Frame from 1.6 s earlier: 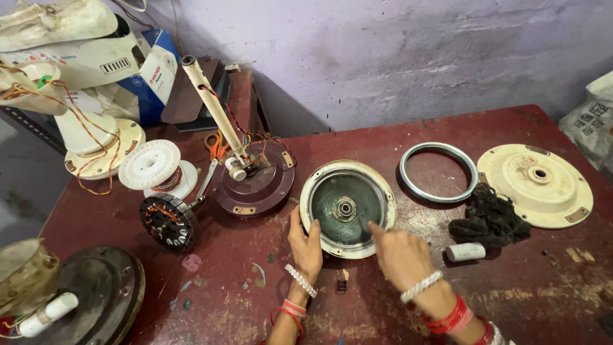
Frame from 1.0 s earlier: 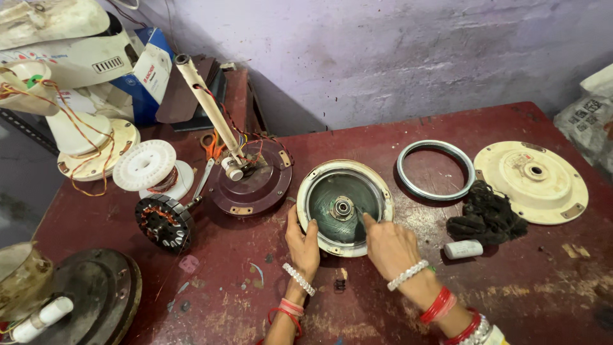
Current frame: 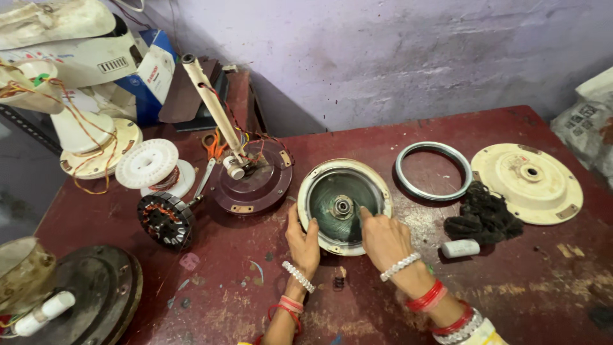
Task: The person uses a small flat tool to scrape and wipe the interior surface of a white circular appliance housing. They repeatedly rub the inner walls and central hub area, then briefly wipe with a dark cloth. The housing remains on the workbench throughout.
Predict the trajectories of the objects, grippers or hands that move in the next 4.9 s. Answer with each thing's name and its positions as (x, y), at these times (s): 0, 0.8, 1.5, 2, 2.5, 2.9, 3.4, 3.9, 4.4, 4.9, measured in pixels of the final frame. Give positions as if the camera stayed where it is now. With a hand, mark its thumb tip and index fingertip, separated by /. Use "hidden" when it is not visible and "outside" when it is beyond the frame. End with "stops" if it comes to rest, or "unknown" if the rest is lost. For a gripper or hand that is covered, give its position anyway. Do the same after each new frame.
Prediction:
small flat scraper with green handle: (363, 213) (362, 215) (359, 208) (363, 210) (366, 214) (367, 223) (369, 212) (364, 227) (366, 227) (370, 225)
right hand: (373, 227)/(368, 208) (376, 224)/(368, 209) (366, 215)/(361, 200) (376, 220)/(368, 205) (378, 226)/(370, 212) (377, 232)/(370, 220) (384, 223)/(376, 209) (379, 232)/(366, 217) (381, 236)/(370, 218) (378, 238)/(371, 222)

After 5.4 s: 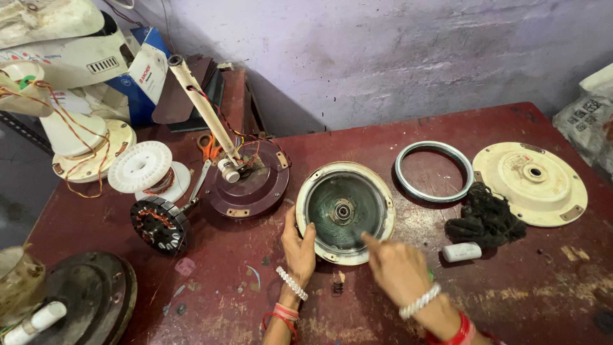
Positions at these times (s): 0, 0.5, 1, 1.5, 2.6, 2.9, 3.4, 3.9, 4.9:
small flat scraper with green handle: (364, 239) (371, 229) (365, 242) (373, 233) (364, 244) (366, 239) (364, 239) (360, 243) (355, 249)
right hand: (378, 243)/(367, 225) (378, 244)/(371, 227) (382, 246)/(369, 228) (381, 248)/(370, 233) (380, 253)/(366, 235) (378, 249)/(365, 233) (374, 254)/(363, 237) (374, 251)/(361, 233) (369, 254)/(356, 238)

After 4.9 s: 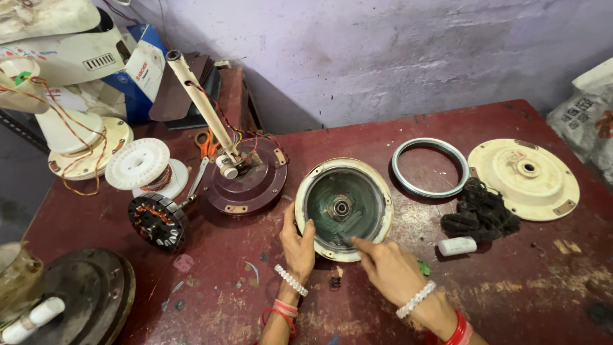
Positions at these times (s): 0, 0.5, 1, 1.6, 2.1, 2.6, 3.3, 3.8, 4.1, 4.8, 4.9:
small flat scraper with green handle: (354, 243) (370, 228) (367, 236) (360, 245) (372, 234) (371, 233) (376, 226) (357, 247) (353, 248) (369, 241) (379, 226)
right hand: (368, 248)/(354, 233) (383, 242)/(372, 228) (379, 252)/(367, 237) (376, 253)/(362, 239) (382, 242)/(374, 227) (388, 247)/(374, 235) (382, 238)/(372, 223) (368, 249)/(356, 235) (358, 244)/(351, 231) (387, 249)/(367, 231) (387, 241)/(377, 226)

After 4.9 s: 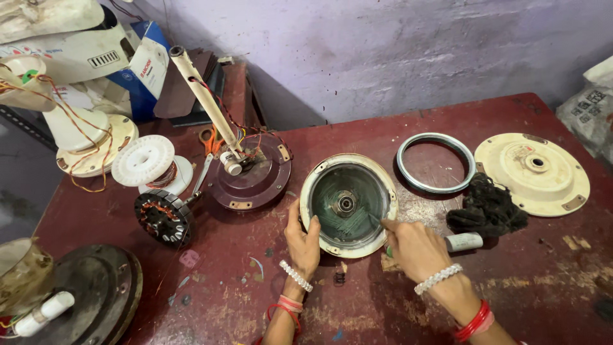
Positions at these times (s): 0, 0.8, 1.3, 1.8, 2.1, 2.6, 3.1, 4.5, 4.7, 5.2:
small flat scraper with green handle: (382, 222) (365, 241) (382, 222) (361, 245) (365, 241) (385, 223) (365, 243) (373, 238) (367, 243) (378, 220)
right hand: (390, 237)/(380, 222) (386, 241)/(372, 230) (392, 240)/(383, 221) (373, 245)/(359, 232) (377, 239)/(363, 229) (392, 231)/(387, 227) (368, 237)/(352, 229) (384, 243)/(376, 240) (383, 244)/(372, 243) (378, 225)/(372, 219)

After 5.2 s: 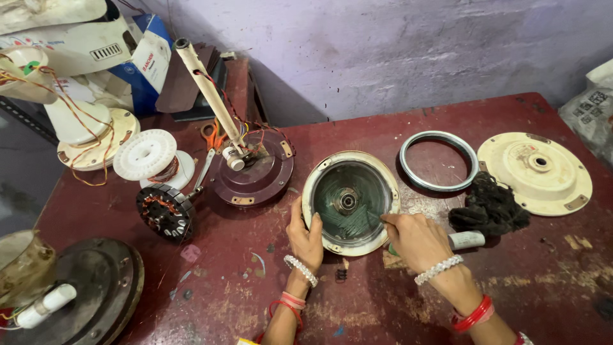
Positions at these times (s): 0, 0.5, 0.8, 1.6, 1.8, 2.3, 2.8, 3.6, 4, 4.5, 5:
white round fan housing with green interior: (351, 203) (342, 199) (342, 199) (344, 197) (342, 198) (343, 198) (345, 192) (348, 191) (350, 192) stops
small flat scraper with green handle: (381, 218) (362, 236) (359, 236) (375, 220) (361, 229) (379, 214) (351, 231) (365, 225) (382, 209) (374, 224) (363, 230)
left hand: (315, 215)/(306, 195) (311, 213)/(299, 193) (310, 213)/(299, 194) (311, 212)/(300, 192) (311, 212)/(299, 192) (311, 211)/(299, 192) (317, 209)/(284, 192) (315, 211)/(274, 191) (317, 211)/(277, 194) (331, 219)/(319, 199) (338, 229)/(308, 193)
right hand: (381, 223)/(376, 218) (378, 239)/(366, 230) (371, 237)/(359, 225) (381, 230)/(373, 218) (380, 234)/(365, 224) (390, 221)/(382, 213) (360, 237)/(351, 223) (378, 241)/(373, 226) (394, 219)/(387, 206) (383, 234)/(377, 221) (374, 239)/(365, 223)

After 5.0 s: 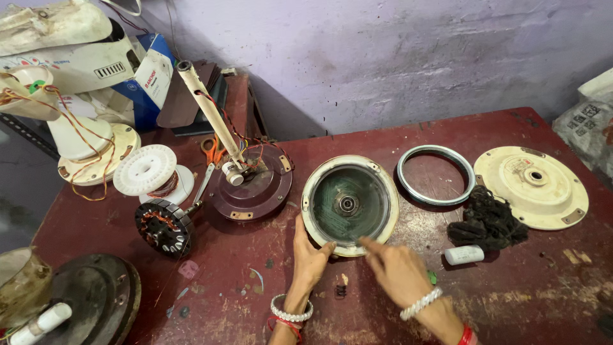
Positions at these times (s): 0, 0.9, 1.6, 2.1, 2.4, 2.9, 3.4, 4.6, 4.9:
small flat scraper with green handle: (361, 242) (364, 230) (355, 237) (368, 227) (361, 230) (370, 227) (365, 228) (355, 240) (363, 236)
right hand: (372, 252)/(363, 235) (373, 237)/(367, 222) (373, 244)/(358, 229) (374, 241)/(366, 226) (372, 241)/(362, 228) (378, 239)/(373, 227) (372, 243)/(366, 228) (371, 246)/(359, 233) (382, 246)/(366, 230)

